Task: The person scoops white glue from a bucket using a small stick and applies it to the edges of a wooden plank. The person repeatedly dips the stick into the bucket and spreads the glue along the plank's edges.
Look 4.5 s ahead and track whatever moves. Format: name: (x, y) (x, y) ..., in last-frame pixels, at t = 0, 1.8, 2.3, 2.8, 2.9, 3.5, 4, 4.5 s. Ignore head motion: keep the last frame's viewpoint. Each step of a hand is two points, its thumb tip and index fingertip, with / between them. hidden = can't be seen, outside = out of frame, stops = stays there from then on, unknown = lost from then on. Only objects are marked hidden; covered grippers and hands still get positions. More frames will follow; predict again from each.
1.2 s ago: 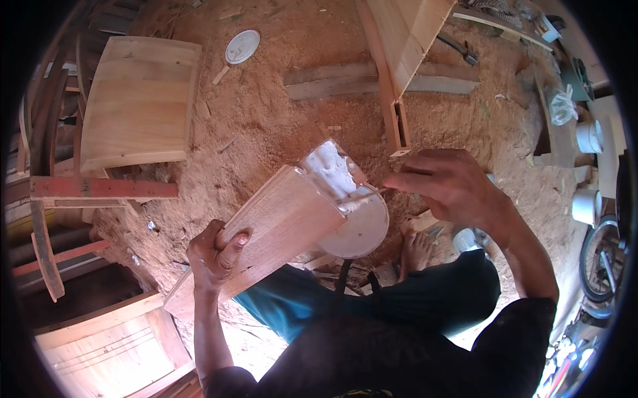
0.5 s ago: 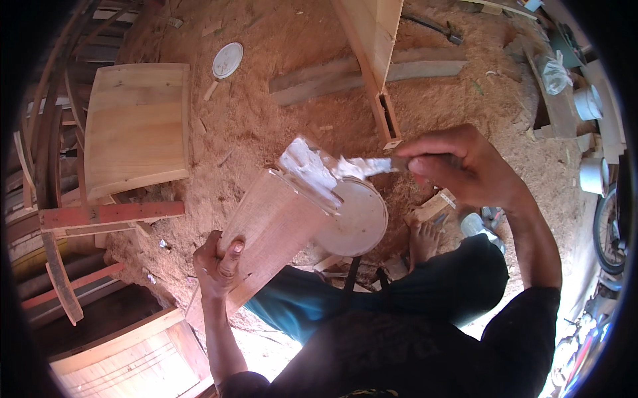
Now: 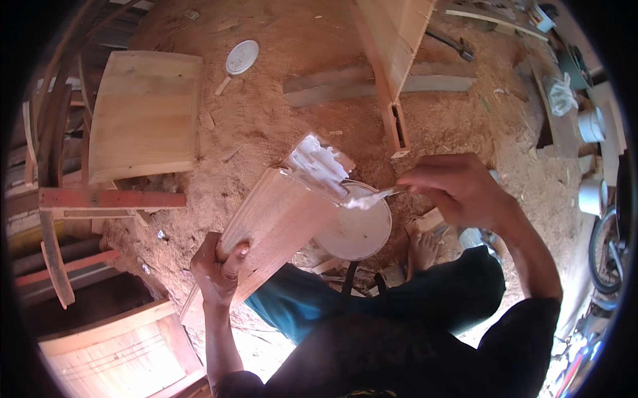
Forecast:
long wooden plank with tenons: (271, 231) (273, 223) (231, 218) (239, 221) (243, 219) (247, 221) (256, 218) (263, 214)
small flat glue stick: (387, 193) (380, 184) (358, 166) (348, 161) (358, 150) (357, 157) (364, 153) (349, 119)
left hand: (252, 244)/(228, 245) (253, 236)/(233, 237) (205, 220)/(218, 221) (213, 222)/(225, 216) (216, 222)/(227, 217) (219, 224)/(228, 223) (229, 220)/(233, 225) (238, 218)/(238, 227)
right hand: (418, 187)/(401, 175) (415, 182)/(391, 175) (389, 176)/(375, 166) (376, 167)/(363, 157) (382, 163)/(370, 151) (381, 168)/(366, 152) (394, 163)/(379, 152) (394, 126)/(366, 114)

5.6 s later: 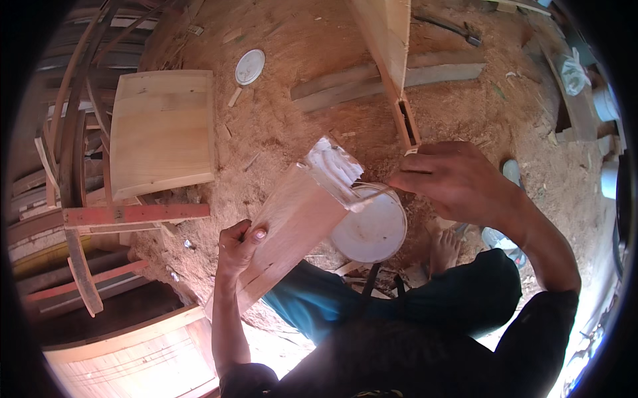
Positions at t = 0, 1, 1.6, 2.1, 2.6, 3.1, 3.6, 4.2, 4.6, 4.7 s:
long wooden plank with tenons: (284, 227) (190, 247) (283, 253) (302, 257) (301, 255) (299, 257) (302, 253) (303, 259) (302, 255) (304, 252)
small flat glue stick: (381, 192) (425, 129) (369, 168) (405, 178) (406, 223) (378, 191) (358, 194) (360, 187) (381, 202) (393, 225)
left hand: (261, 229)/(254, 243) (101, 302)/(108, 288) (234, 297)/(252, 306) (316, 209)/(307, 222) (305, 204)/(298, 220) (307, 207)/(299, 219) (298, 205)/(293, 220) (302, 214)/(298, 225) (296, 208)/(292, 225) (296, 205)/(291, 223)
right hand: (423, 187)/(400, 179) (443, 149)/(428, 147) (387, 181)/(378, 187) (433, 195)/(413, 174) (449, 233)/(418, 212) (429, 215)/(394, 189) (406, 217)/(376, 192) (413, 181)/(373, 174) (429, 204)/(396, 194) (440, 226)/(409, 215)

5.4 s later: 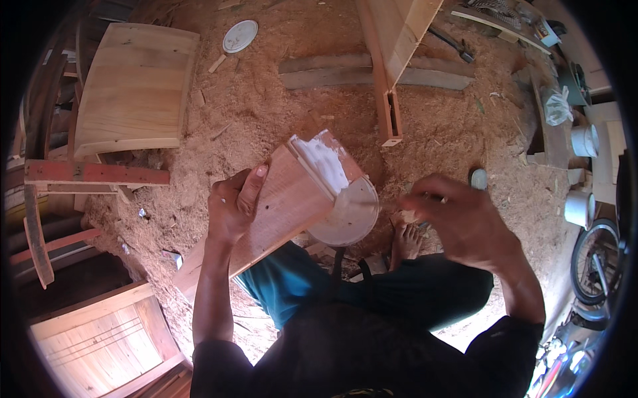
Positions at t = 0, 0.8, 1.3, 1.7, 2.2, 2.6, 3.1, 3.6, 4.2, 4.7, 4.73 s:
long wooden plank with tenons: (269, 217) (268, 222) (265, 220) (265, 212) (241, 208) (233, 213) (233, 217) (293, 242) (292, 235) (246, 224) (242, 224)
small flat glue stick: (387, 203) (366, 193) (352, 188) (364, 145) (375, 184) (339, 188) (378, 178) (429, 136) (387, 165) (389, 163) (382, 169)
left hand: (263, 165)/(261, 180) (266, 171)/(262, 181) (262, 169)/(254, 189) (258, 163)/(258, 172) (216, 152)/(239, 156) (197, 159)/(230, 161) (193, 165)/(210, 163) (302, 256)/(270, 213) (323, 242)/(296, 198) (284, 232)/(221, 196) (279, 231)/(212, 197)
right hand: (428, 217)/(406, 199) (410, 201)/(389, 187) (390, 209)/(376, 189) (409, 175)/(391, 150) (408, 205)/(391, 187) (365, 199)/(347, 180) (403, 189)/(391, 172) (449, 163)/(433, 144) (427, 181)/(408, 160) (421, 178)/(405, 165) (415, 181)/(399, 167)

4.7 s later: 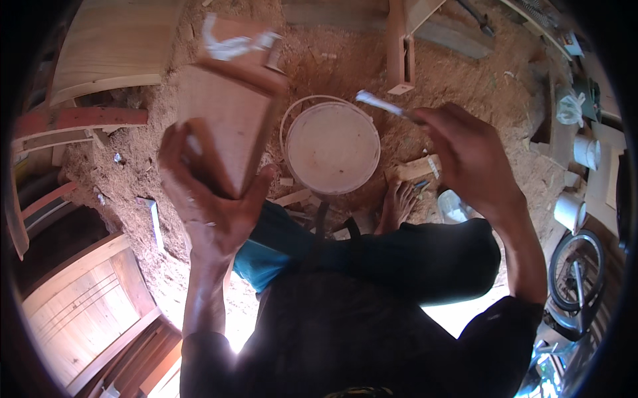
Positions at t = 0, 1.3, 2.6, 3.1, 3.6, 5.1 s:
long wooden plank with tenons: (219, 159) (201, 156) (232, 162) (226, 174) (236, 183) (206, 145)
small flat glue stick: (397, 110) (317, 184) (325, 114) (321, 114) (317, 50) (410, 98)
left hand: (264, 171)/(186, 125) (235, 184)/(168, 134) (262, 187)/(226, 130) (259, 195)/(224, 140) (267, 208)/(239, 153) (250, 164)/(178, 81)
right hand: (432, 131)/(417, 112) (318, 184)/(324, 190) (370, 144)/(345, 115) (379, 143)/(340, 114) (381, 76)/(331, 57) (437, 121)/(429, 102)

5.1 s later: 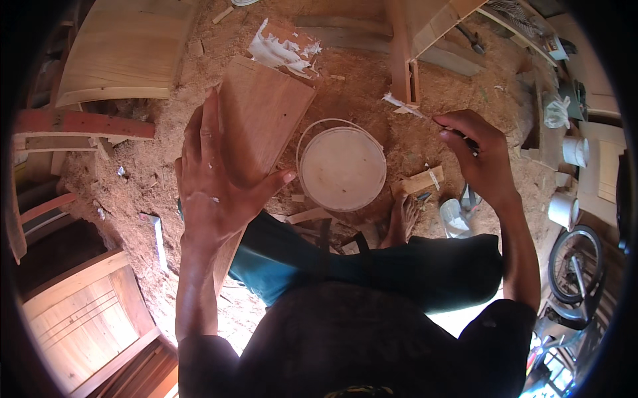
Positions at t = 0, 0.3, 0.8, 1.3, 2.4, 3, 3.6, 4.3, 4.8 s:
long wooden plank with tenons: (239, 154) (244, 164) (242, 180) (234, 187) (250, 182) (253, 177) (257, 173) (260, 164) (264, 171)
small flat glue stick: (421, 115) (432, 114) (376, 157) (358, 188) (328, 175) (343, 182) (339, 180) (411, 120) (382, 49)
left hand: (279, 175)/(217, 90) (271, 176)/(209, 114) (251, 171)/(214, 131) (244, 184)/(204, 143) (250, 188)/(211, 148) (256, 183)/(217, 142) (256, 182)/(219, 141) (257, 165)/(228, 143) (264, 179)/(231, 154)
right hand: (444, 134)/(437, 118) (453, 135)/(446, 120) (396, 171)/(391, 162) (366, 190)/(367, 186) (345, 181)/(344, 178) (352, 183)/(352, 181) (348, 181)/(347, 177) (434, 137)/(421, 115) (417, 80)/(394, 56)

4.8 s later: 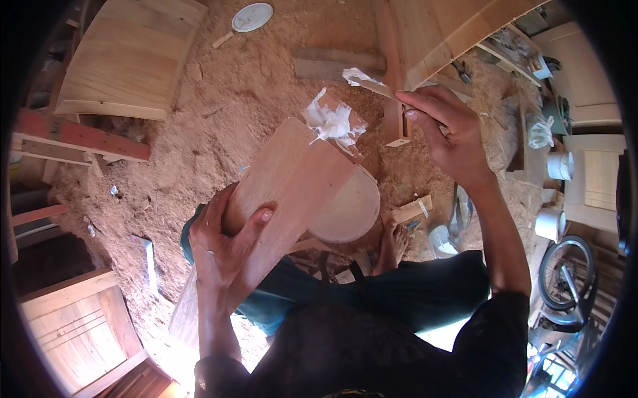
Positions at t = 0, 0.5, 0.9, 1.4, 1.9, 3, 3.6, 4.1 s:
long wooden plank with tenons: (267, 204) (269, 206) (268, 206) (273, 216) (272, 205) (270, 204) (267, 189) (204, 161)
small flat glue stick: (384, 91) (374, 109) (380, 128) (377, 148) (368, 112) (349, 101) (411, 143) (427, 102)
left hand: (268, 212)/(235, 186) (268, 213)/(235, 191) (268, 213)/(237, 191) (271, 217)/(239, 196) (271, 209)/(242, 191) (270, 206)/(242, 188) (279, 227)/(245, 174) (196, 194)/(180, 178)
right hand: (414, 120)/(396, 99) (407, 140)/(388, 118) (418, 132)/(393, 122) (425, 142)/(393, 135) (413, 113)/(390, 99) (397, 97)/(369, 90) (429, 152)/(418, 140) (444, 128)/(434, 106)

